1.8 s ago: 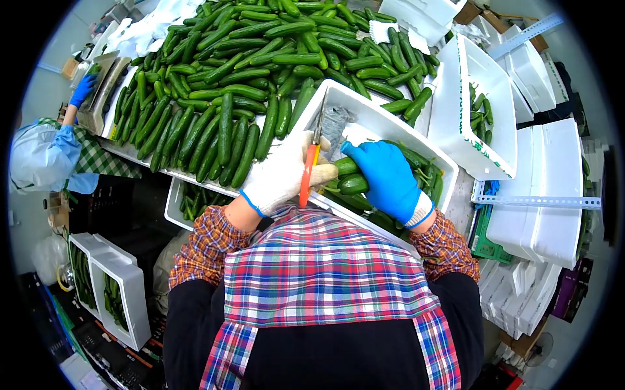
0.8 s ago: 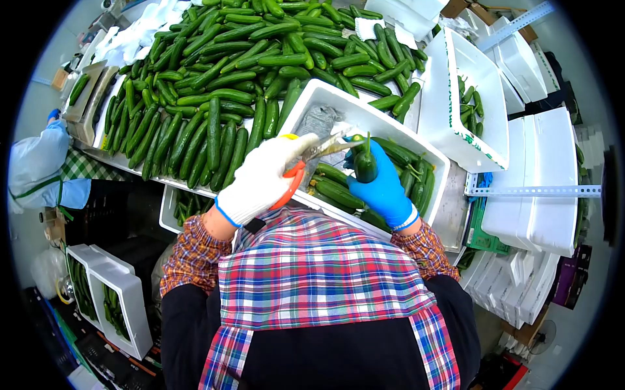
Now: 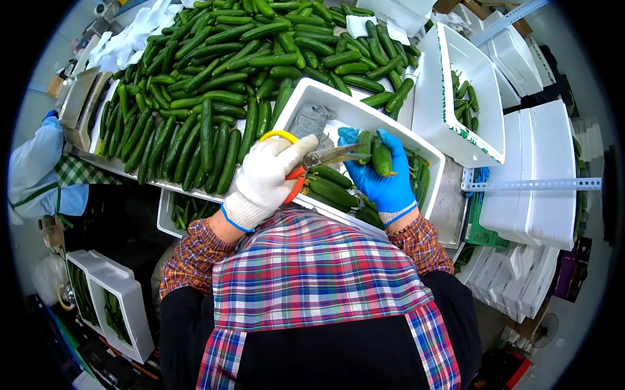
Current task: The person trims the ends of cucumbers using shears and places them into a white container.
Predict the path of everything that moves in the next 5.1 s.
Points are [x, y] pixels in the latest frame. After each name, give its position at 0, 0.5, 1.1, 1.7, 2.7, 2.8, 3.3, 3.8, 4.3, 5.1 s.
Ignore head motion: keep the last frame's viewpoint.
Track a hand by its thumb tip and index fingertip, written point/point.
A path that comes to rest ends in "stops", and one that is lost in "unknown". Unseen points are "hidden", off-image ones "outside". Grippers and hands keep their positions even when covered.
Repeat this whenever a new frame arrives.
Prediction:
shears with orange and yellow handles: [307, 161] [306, 162] [318, 165] [325, 155] [305, 149] [307, 153] [297, 145] [303, 146] [304, 147] [289, 145]
pair of green cucumbers: [374, 153] [374, 153] [369, 151] [368, 149] [384, 131] [387, 129] [330, 60] hidden hidden hidden
left hand: [294, 169]/[313, 137] [288, 167]/[310, 142] [304, 168]/[324, 144] [332, 171]/[333, 134] [316, 159]/[310, 137] [315, 168]/[312, 145] [309, 159]/[305, 135] [315, 162]/[315, 139] [302, 171]/[319, 156] [295, 164]/[310, 142]
right hand: [383, 133]/[356, 127] [385, 138]/[360, 124] [386, 133]/[358, 127] [389, 132]/[359, 127] [368, 127]/[372, 114] [378, 117]/[372, 110] [335, 36]/[322, 41] [340, 95]/[330, 87] [330, 133]/[323, 122] [341, 138]/[340, 124]

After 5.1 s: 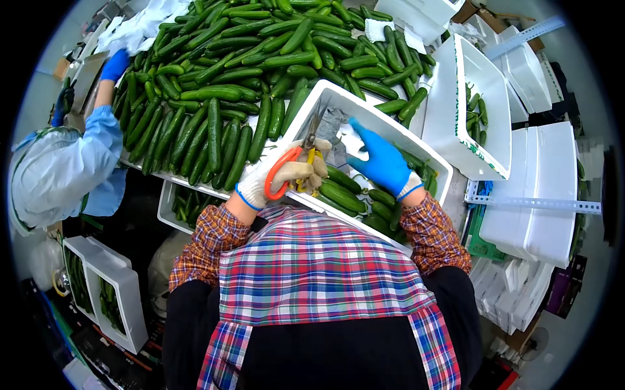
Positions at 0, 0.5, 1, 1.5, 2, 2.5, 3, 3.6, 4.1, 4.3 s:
shears with orange and yellow handles: [306, 148] [300, 146] [298, 144] [296, 141] [296, 143] [322, 159] [327, 157] [349, 158] [328, 161] [325, 157]
green cucumber with yellow blossom: [343, 180] [339, 182] [346, 181] [349, 193] [355, 180] [384, 161] [383, 175] [373, 182] [380, 176] [375, 174]
green cucumber with long stem: [341, 197] [341, 197] [341, 197] [331, 185] [336, 184] [386, 174] [390, 180] [383, 185] [388, 182] [382, 186]
left hand: [311, 168]/[326, 146] [311, 161]/[322, 139] [307, 156]/[318, 135] [307, 158]/[315, 134] [312, 157]/[318, 136] [334, 174]/[338, 149] [349, 178]/[344, 147] [360, 172]/[356, 145] [333, 173]/[327, 143] [336, 178]/[328, 153]
right hand: [355, 144]/[355, 129] [331, 193]/[339, 177] [339, 198]/[349, 178] [342, 210]/[342, 195] [345, 199]/[337, 185] [389, 149]/[372, 134] [382, 166]/[368, 147] [363, 193]/[362, 165] [382, 162]/[358, 147] [380, 161]/[359, 149]

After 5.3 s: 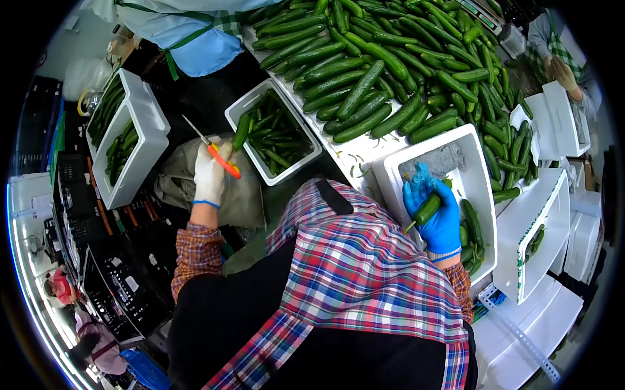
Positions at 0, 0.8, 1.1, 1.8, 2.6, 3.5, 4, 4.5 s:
shears with orange and yellow handles: [211, 148] [459, 203] [458, 202] [448, 181] [443, 198] [426, 169] [443, 199] [440, 182]
green cucumber with long stem: [430, 207] [454, 217] [455, 218] [472, 234] [473, 224] [468, 231] [446, 236] [478, 237]
slender green cucumber: [434, 219] [434, 219] [434, 219] [434, 219] [434, 219] [457, 219] [436, 223] [488, 220]
left hand: [227, 144]/[220, 138] [457, 228]/[471, 192] [459, 218]/[469, 195] [444, 193]/[460, 173] [430, 189]/[461, 189] [431, 182]/[439, 163] [442, 218]/[446, 189] [437, 188]/[456, 173]
right hand: [436, 184]/[424, 166] [440, 217]/[452, 202] [443, 219]/[456, 206] [471, 221]/[469, 209] [490, 211]/[486, 199] [452, 230]/[460, 209] [436, 239]/[442, 219] [498, 225]/[491, 200]

